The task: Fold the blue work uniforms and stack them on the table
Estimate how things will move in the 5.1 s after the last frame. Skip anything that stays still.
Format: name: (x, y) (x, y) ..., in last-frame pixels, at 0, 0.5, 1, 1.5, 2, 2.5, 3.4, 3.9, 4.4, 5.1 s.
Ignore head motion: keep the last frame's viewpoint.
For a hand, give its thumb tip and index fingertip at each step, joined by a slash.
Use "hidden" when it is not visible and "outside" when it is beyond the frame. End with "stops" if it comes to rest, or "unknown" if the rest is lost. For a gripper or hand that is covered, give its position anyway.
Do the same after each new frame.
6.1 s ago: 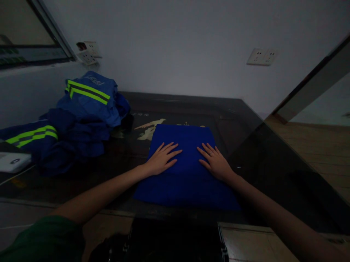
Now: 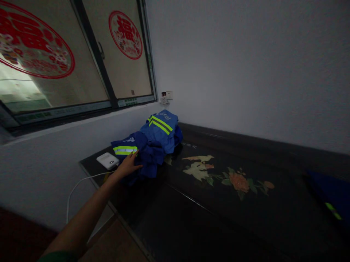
dark blue work shirt with reflective stripe: (138, 153) (148, 158) (256, 245) (244, 239) (281, 203) (274, 214) outside (296, 240) outside outside
left hand: (141, 164)/(138, 151) (154, 152)/(156, 148) (217, 197)/(219, 187) (205, 170)/(204, 165) (201, 122)/(197, 120) (201, 148)/(203, 146) (229, 199)/(227, 191) (185, 206)/(197, 198) (242, 193)/(244, 188) (222, 178)/(221, 164)

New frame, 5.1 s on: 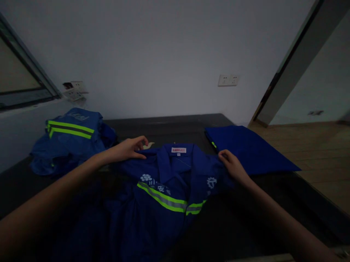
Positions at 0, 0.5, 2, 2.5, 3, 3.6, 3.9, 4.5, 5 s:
dark blue work shirt with reflective stripe: (159, 204) (180, 214) (122, 158) (85, 112) (127, 118) (136, 125) (138, 125) (138, 118) (138, 117)
left hand: (147, 158)/(147, 147) (141, 152)/(138, 156) unknown
right hand: (217, 155)/(217, 157) (235, 154)/(235, 154) unknown

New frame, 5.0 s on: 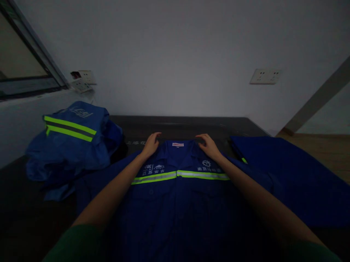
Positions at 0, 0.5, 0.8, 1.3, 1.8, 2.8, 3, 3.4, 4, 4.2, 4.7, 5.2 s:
dark blue work shirt with reflective stripe: (178, 202) (179, 210) (178, 212) (179, 216) (177, 198) (179, 199) (179, 202) (180, 209) (181, 224) (183, 220) (180, 222) (180, 222)
left hand: (157, 141)/(162, 134) (167, 166)/(168, 154) (169, 161)/(169, 149) (153, 157)/(152, 151) (159, 145)/(162, 143) (169, 147)/(168, 140) (172, 148)/(169, 141) (172, 146)/(167, 138) (172, 180)/(172, 166) (170, 165)/(170, 156) (108, 160)/(111, 158) unknown
right hand: (200, 145)/(195, 138) (196, 164)/(195, 154) (196, 160)/(195, 151) (215, 152)/(213, 148) (200, 144)/(197, 143) (190, 143)/(190, 138) (187, 147)/(189, 141) (187, 147)/(189, 138) unknown

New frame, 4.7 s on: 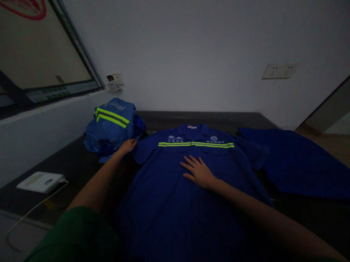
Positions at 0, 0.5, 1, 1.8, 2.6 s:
right hand: (182, 175)/(180, 163) (183, 175)/(180, 163) (183, 174)/(179, 163) (235, 155)/(238, 148) (266, 138)/(270, 135)

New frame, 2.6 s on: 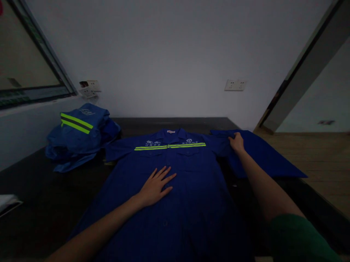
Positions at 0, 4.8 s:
dark blue work shirt with reflective stripe: (168, 186) (184, 191)
left hand: (172, 188)/(177, 175) outside

